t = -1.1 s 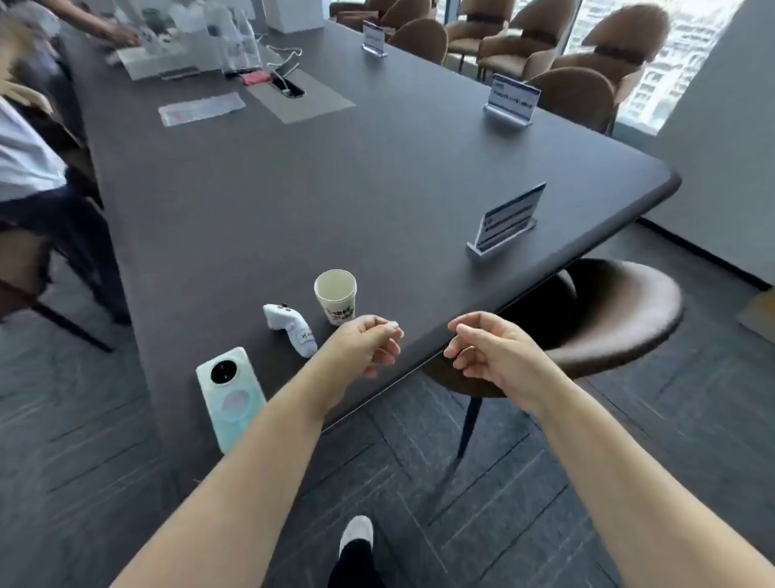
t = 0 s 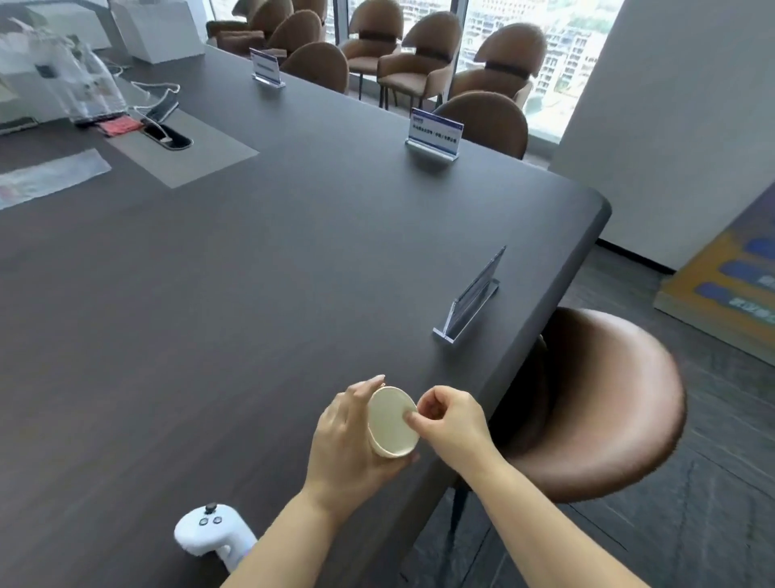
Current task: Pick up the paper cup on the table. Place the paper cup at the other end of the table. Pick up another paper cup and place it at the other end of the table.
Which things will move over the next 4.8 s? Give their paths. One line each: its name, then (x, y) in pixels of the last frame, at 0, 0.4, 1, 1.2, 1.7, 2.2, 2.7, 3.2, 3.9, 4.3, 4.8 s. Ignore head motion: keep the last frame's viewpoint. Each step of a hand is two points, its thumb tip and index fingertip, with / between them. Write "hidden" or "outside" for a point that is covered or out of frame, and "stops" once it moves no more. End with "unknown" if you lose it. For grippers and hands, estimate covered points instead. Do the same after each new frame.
white paper cup: (392, 422) (555, 352) (605, 256) (577, 209) (470, 200) (451, 248) stops
white paper cup: hidden hidden hidden hidden (493, 191) (500, 201) (543, 165) (606, 113) (587, 49) (520, 27) (457, 28)
left hand: (417, 456)/(384, 379) (573, 379)/(529, 322) (625, 272)/(580, 231) (588, 231)/(546, 188) (500, 195)/(464, 177) (501, 206)/(482, 195) (543, 175)/(527, 155) (620, 121)/(604, 92) (603, 51)/(587, 36) (530, 35)/(518, 14) (462, 36)/(451, 21)
right hand: (406, 413)/(420, 421) (539, 348)/(556, 356) (584, 256)/(599, 255) (570, 208)/(573, 205) (473, 188)/(471, 188) (455, 233)/(447, 237) (513, 164)/(516, 179) (604, 112)/(612, 110) (583, 48)/(581, 50) (519, 27)/(515, 29) (450, 29)/(449, 30)

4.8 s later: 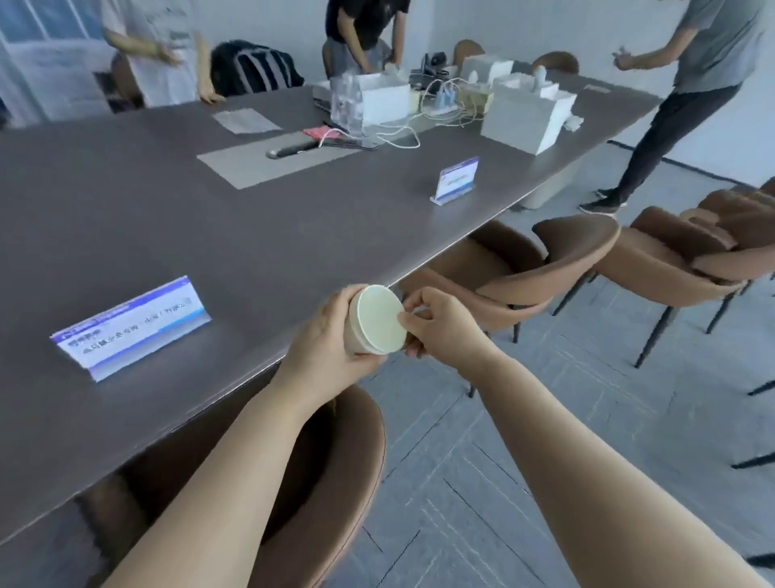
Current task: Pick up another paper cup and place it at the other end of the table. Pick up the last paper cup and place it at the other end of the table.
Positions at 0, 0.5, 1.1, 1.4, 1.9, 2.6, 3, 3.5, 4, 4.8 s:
white paper cup: (375, 321) (269, 247) (142, 199) (152, 266) (149, 282) stops
white paper cup: hidden hidden (121, 269) (115, 241) (129, 239) (399, 160) (556, 145) (601, 126) (549, 100) (453, 146)
left hand: (384, 355)/(367, 289) (294, 265)/(250, 225) (153, 268)/(86, 260) (146, 244)/(80, 230) (161, 240)/(97, 231) (410, 177)/(389, 139) (561, 162)/(551, 125) (606, 138)/(597, 111) (553, 112)/(545, 87) (504, 128)/(506, 127)
right hand: (402, 314)/(403, 314) (289, 239)/(287, 238) (168, 189)/(162, 188) (164, 246)/(161, 252) (146, 236)/(152, 246) (406, 152)/(403, 160) (568, 140)/(557, 145) (608, 122)/(605, 124) (552, 95)/(549, 99) (456, 137)/(451, 143)

